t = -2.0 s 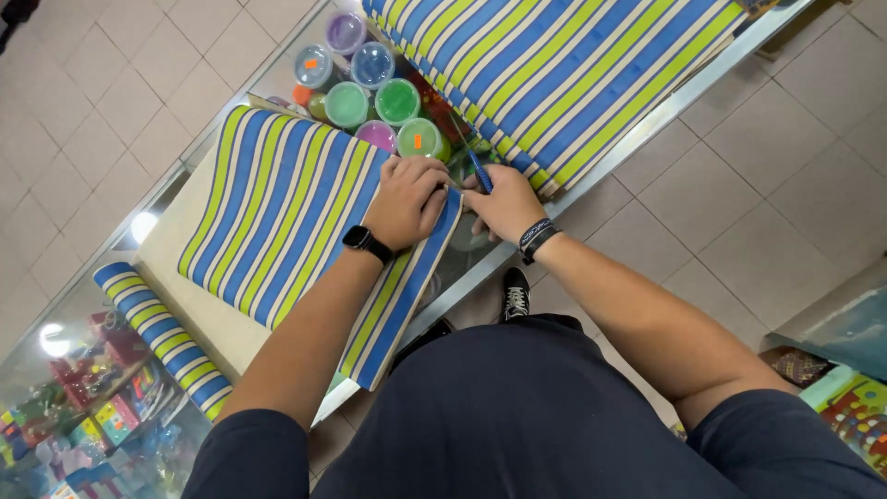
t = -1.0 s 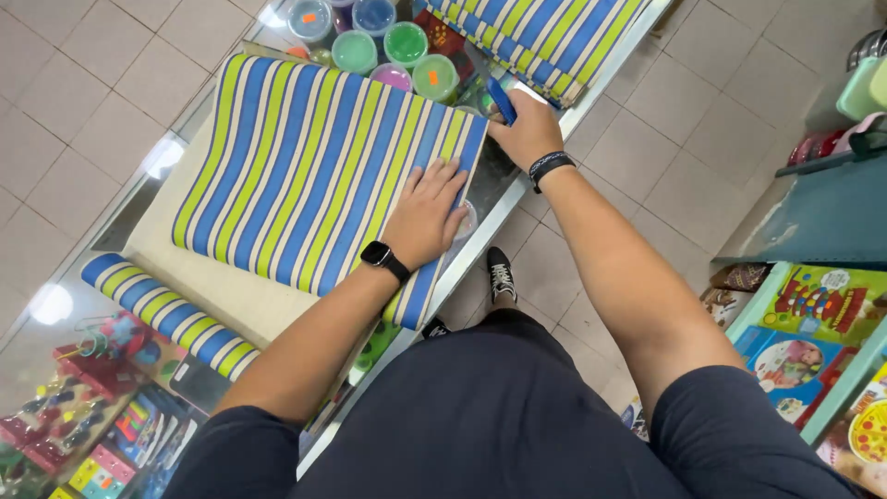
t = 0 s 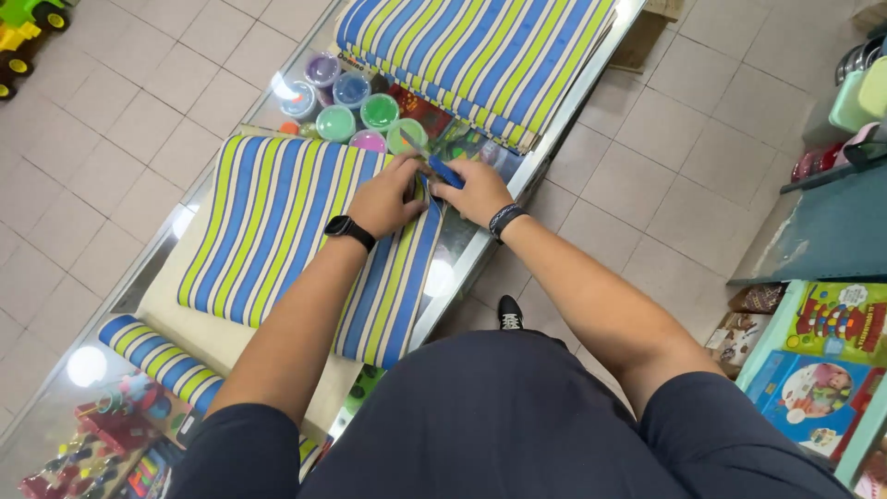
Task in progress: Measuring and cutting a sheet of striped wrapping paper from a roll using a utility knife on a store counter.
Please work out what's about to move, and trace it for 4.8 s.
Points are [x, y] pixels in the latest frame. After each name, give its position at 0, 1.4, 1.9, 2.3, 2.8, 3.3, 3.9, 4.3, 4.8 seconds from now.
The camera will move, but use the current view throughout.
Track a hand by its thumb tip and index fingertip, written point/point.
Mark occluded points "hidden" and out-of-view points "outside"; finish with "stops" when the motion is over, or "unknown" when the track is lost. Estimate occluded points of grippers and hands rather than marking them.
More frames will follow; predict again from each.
blue utility knife: [442, 169] [475, 214] [455, 242] [449, 278] [436, 319] [428, 343] [450, 314] stops
left hand: [423, 203]/[427, 170] [399, 192]/[404, 181] [406, 179]/[409, 172] [409, 164]/[410, 141] [404, 315]/[408, 289] [413, 331]/[418, 294] [436, 285]/[435, 253] [440, 288]/[434, 247] [441, 281]/[433, 239]
right hand: [434, 181]/[441, 178] [482, 230]/[482, 204] [465, 243]/[459, 232] [454, 289]/[446, 265] [445, 326]/[433, 304] [439, 358]/[428, 330] [461, 324]/[446, 301] [463, 326]/[449, 303] [465, 328]/[452, 307]

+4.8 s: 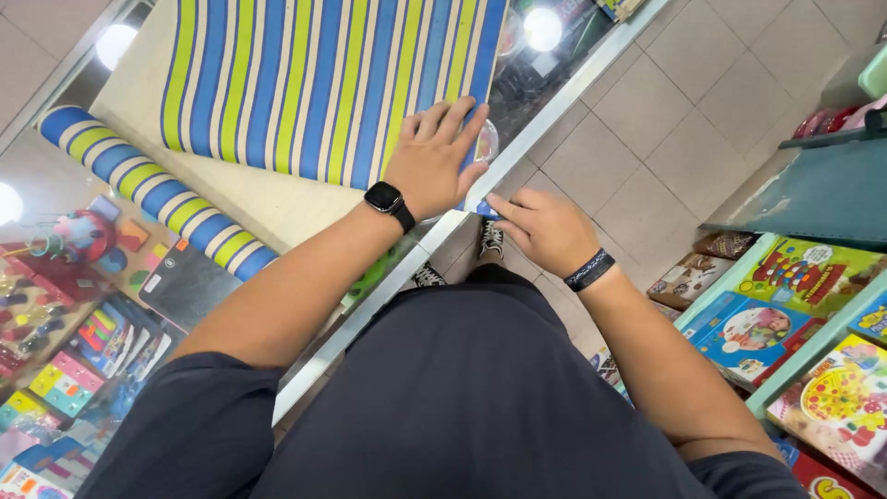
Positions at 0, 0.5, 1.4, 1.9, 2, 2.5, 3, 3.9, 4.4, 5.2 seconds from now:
blue utility knife: [488, 209] [486, 213] [483, 219] [479, 215] [479, 214] [490, 196] [514, 132] [503, 69] [507, 76] [515, 78]
folded striped wrapping paper sheet: [330, 72] [329, 79] [331, 77] [337, 80] [336, 81] [349, 79] [319, 74] [311, 106] [314, 109] [311, 124]
left hand: [486, 165]/[484, 110] [486, 150]/[482, 95] [486, 145]/[479, 95] [417, 102]/[414, 64] [328, 78]/[301, 45] [251, 154]/[167, 95] [271, 235]/[187, 204] [370, 228]/[267, 238] [448, 44]/[388, 7] [472, 56]/[433, 5]
right hand: [499, 224]/[489, 198] [498, 228]/[489, 205] [494, 238]/[488, 210] [489, 234]/[485, 205] [489, 231]/[484, 204] [501, 210]/[491, 184] [518, 138]/[504, 116] [520, 70]/[502, 60] [525, 79]/[504, 69] [533, 81]/[511, 71]

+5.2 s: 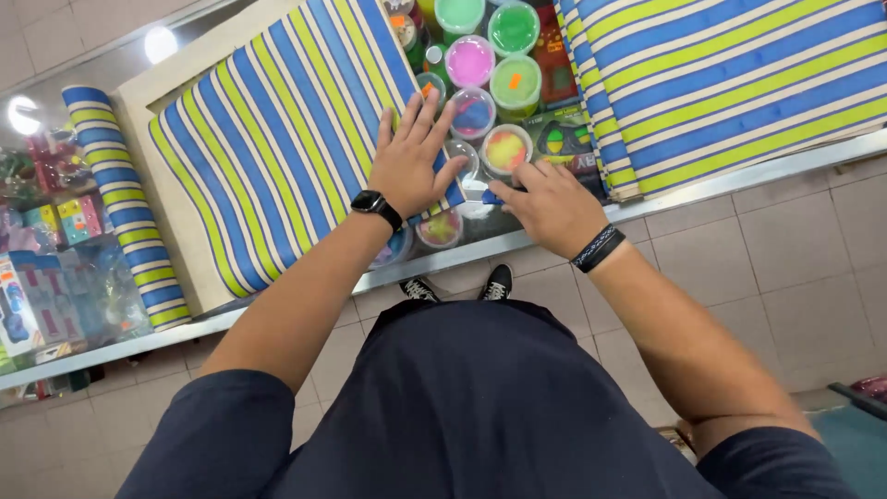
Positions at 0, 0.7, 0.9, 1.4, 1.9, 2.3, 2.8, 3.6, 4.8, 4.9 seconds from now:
blue utility knife: [491, 195] [486, 204] [482, 206] [479, 211] [474, 215] [473, 217] [461, 215] [455, 221] [440, 227] [434, 226]
folded striped wrapping paper sheet: [298, 146] [293, 152] [296, 156] [293, 156] [298, 157] [296, 157] [293, 158] [293, 159] [296, 164] [299, 165]
right hand: [504, 206]/[492, 187] [497, 212]/[488, 193] [492, 214]/[484, 193] [490, 224]/[483, 201] [484, 226]/[479, 204] [482, 228]/[476, 206] [475, 224]/[466, 205] [470, 228]/[455, 209] [465, 233]/[444, 216] [456, 231]/[438, 214]

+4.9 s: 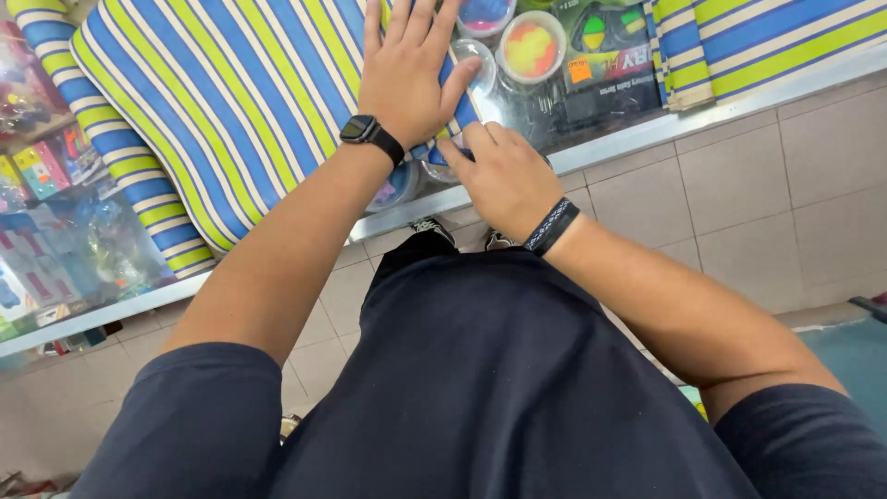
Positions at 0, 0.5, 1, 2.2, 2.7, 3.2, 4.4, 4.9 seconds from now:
blue utility knife: [441, 157] [446, 161] [434, 161] [413, 173] [398, 174] [393, 183] [373, 190] [371, 190]
folded striped wrapping paper sheet: [263, 86] [275, 70] [269, 76] [248, 66] [254, 75] [253, 81] [240, 85] [243, 82]
left hand: [479, 55]/outside [414, 84]/[431, 39] [382, 165]/[412, 121] [373, 156]/[402, 113] [374, 155]/[403, 113] [373, 152]/[400, 112] [376, 164]/[395, 105] [379, 158]/[397, 99]
right hand: [468, 162]/[444, 141] [465, 169]/[449, 145] [461, 166]/[440, 145] [426, 186]/[415, 160] [413, 186]/[402, 165] [410, 190]/[398, 171] [393, 204]/[379, 182] [385, 199]/[374, 177]

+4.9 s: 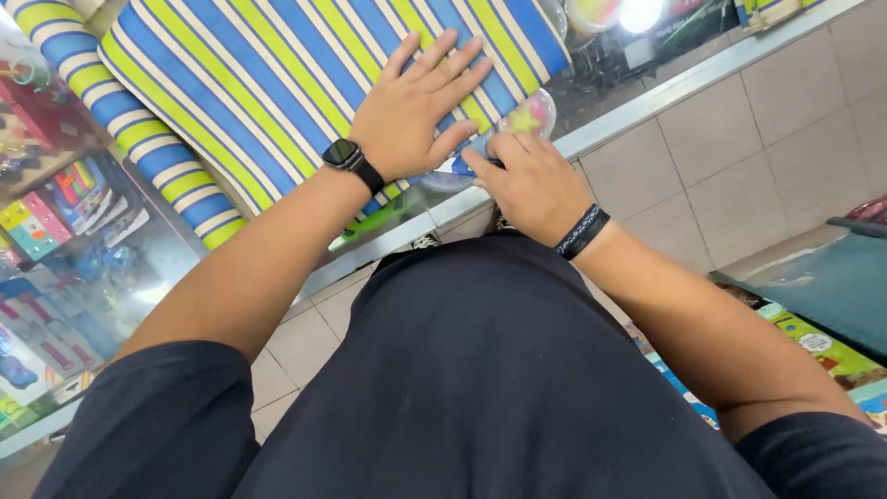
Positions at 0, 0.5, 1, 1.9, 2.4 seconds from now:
blue utility knife: [464, 165] [468, 115] [469, 131] [464, 128] [472, 131]
folded striped wrapping paper sheet: [327, 67] [320, 58] [322, 58] [324, 44] [323, 37]
left hand: [479, 126]/[490, 62] [376, 138]/[369, 87] [389, 188]/[400, 145] [425, 153]/[428, 102] [476, 97]/[456, 27]
right hand: [481, 172]/[467, 151] [487, 125]/[473, 101] [484, 140]/[470, 116] [478, 142]/[463, 116] [473, 147]/[477, 130]

